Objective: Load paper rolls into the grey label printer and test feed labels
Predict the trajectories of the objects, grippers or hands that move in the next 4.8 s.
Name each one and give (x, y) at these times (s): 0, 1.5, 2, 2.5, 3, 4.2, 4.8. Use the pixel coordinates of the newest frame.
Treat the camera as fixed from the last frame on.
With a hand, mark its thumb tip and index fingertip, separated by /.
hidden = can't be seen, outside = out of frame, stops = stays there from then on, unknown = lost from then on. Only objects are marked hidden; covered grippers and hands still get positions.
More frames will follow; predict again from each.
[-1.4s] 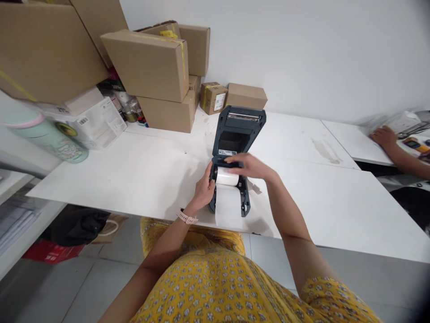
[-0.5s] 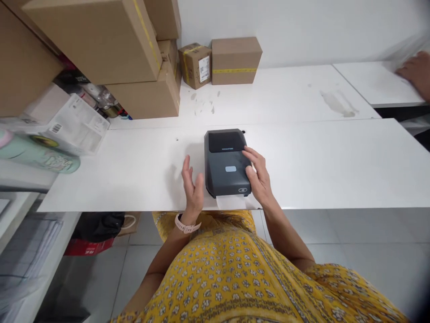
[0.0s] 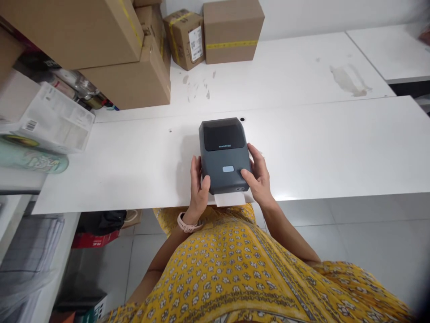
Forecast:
grey label printer: (225, 156) (224, 156) (224, 156) (226, 157) (226, 157) (220, 134) (222, 132)
left hand: (206, 174)/(193, 155) (226, 204)/(226, 219) (196, 180)/(199, 175) (214, 194)/(201, 167) (209, 193)/(197, 164) (209, 157)/(195, 136) (207, 158)/(197, 135)
right hand: (241, 170)/(250, 145) (236, 176)/(229, 169) (228, 182)/(226, 172) (244, 188)/(252, 164) (221, 217)/(218, 188) (221, 58)/(224, 15) (217, 162)/(207, 141)

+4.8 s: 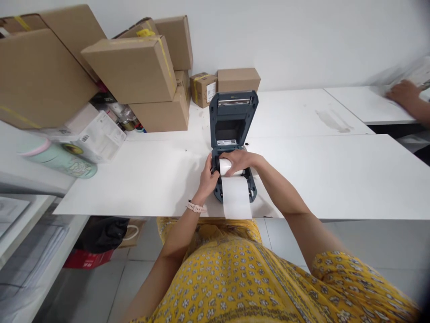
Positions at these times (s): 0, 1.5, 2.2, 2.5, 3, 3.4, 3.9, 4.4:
large white label roll: (230, 167) (260, 160) stops
small white paper roll: (247, 145) (248, 146) (238, 159) (230, 169) (230, 173) stops
left hand: (218, 172)/(210, 153) (220, 169)/(214, 155) (220, 170)/(214, 155) (218, 171)/(214, 155) (221, 169)/(213, 155) (225, 169)/(213, 155) (226, 169)/(216, 158) (203, 133)/(204, 128)
right hand: (226, 176)/(218, 159) (249, 152)/(246, 143) (241, 167)/(231, 163) (230, 172)/(226, 168) (229, 174)/(225, 172) (230, 173)/(225, 171) (229, 181)/(223, 177) (233, 215)/(225, 199)

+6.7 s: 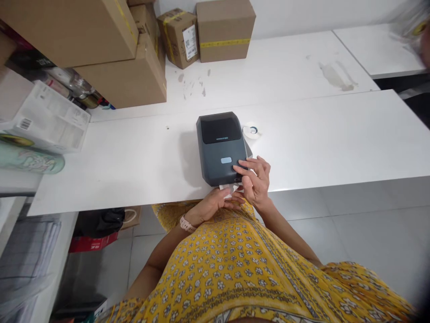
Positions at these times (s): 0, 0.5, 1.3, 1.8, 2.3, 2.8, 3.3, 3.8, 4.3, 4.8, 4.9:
grey label printer: (222, 149) (222, 149) (222, 149) (222, 149) (222, 149) (223, 145) (220, 133) (221, 135) (219, 125) stops
left hand: (232, 189)/(244, 191) (219, 182)/(235, 188) (241, 186)/(238, 201) (239, 185)/(238, 203) (238, 191)/(238, 201) (191, 174)/(194, 182) (208, 147)/(198, 134) (212, 147)/(199, 129) stops
right hand: (246, 176)/(233, 167) (247, 177)/(235, 168) (248, 177)/(234, 170) (238, 172)/(229, 163) (225, 166)/(225, 165) (250, 170)/(240, 145) (252, 39)/outside (232, 113)/(225, 102) (222, 57)/(220, 11) (220, 61)/(225, 7) (227, 73)/(225, 38)

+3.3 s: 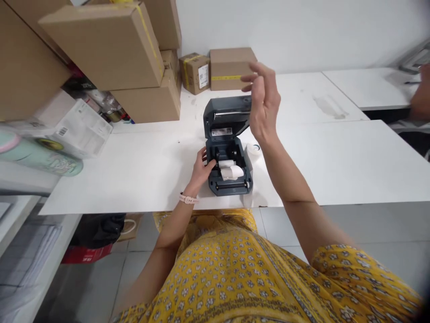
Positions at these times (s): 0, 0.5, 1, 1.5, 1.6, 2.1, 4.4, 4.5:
large white label roll: (254, 151) (254, 151) (254, 151) (254, 151) (254, 151) (254, 151) (249, 136) (227, 149)
small white paper roll: (226, 164) (226, 164) (226, 164) (226, 164) (226, 164) (225, 161) hidden (261, 165)
right hand: (257, 83)/(247, 59) (240, 131)/(235, 123) (234, 91)/(234, 62) (232, 93)/(237, 61) (237, 102)/(237, 79) (224, 153)/(221, 153) (242, 147)/(231, 134) (228, 162)/(218, 143)

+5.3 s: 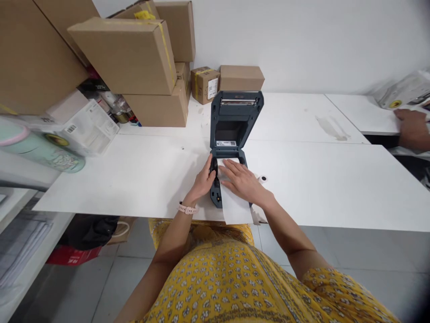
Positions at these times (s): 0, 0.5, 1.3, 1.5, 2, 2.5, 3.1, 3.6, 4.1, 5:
grey label printer: (231, 151) (231, 151) (231, 151) (232, 154) (232, 174) (230, 173) stops
left hand: (215, 169)/(211, 154) (216, 169)/(212, 154) (198, 108)/(209, 104) (200, 114)/(218, 111) (214, 180)/(227, 171) (214, 184)/(224, 178) (235, 209)/(233, 217) (241, 211)/(236, 212) (196, 194)/(200, 203) (225, 208)/(212, 176)
right hand: (222, 181)/(218, 167) (220, 209)/(216, 189) (284, 108)/(262, 97) (282, 113)/(250, 100) (255, 176)/(243, 168) (251, 178)/(243, 174) (256, 178)/(245, 177) (255, 178)/(245, 178) (234, 194)/(231, 183) (241, 188)/(232, 184)

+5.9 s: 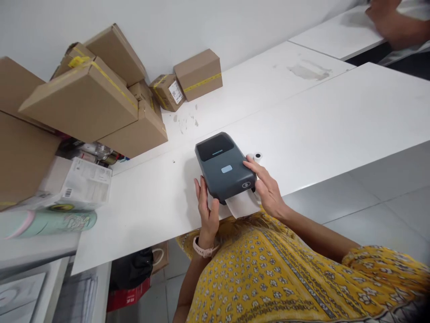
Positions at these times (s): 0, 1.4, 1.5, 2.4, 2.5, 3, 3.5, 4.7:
grey label printer: (225, 167) (212, 151) stops
large white label roll: hidden (219, 163) (219, 163) (232, 128) stops
small white paper roll: (258, 157) (258, 157) (258, 157) (258, 157) (258, 157) (258, 157) (245, 165) (218, 174)
left hand: (215, 196)/(203, 177) (209, 174)/(193, 159) (209, 174)/(193, 159) (209, 173)/(198, 160) (209, 173)/(198, 160) (209, 173)/(202, 160) stops
right hand: (255, 180)/(244, 161) (218, 174)/(206, 159) (218, 173)/(204, 158) (230, 133)/(230, 115) (234, 134)/(234, 117) (249, 166)/(240, 155) (251, 169)/(241, 163) (223, 170)/(219, 170)

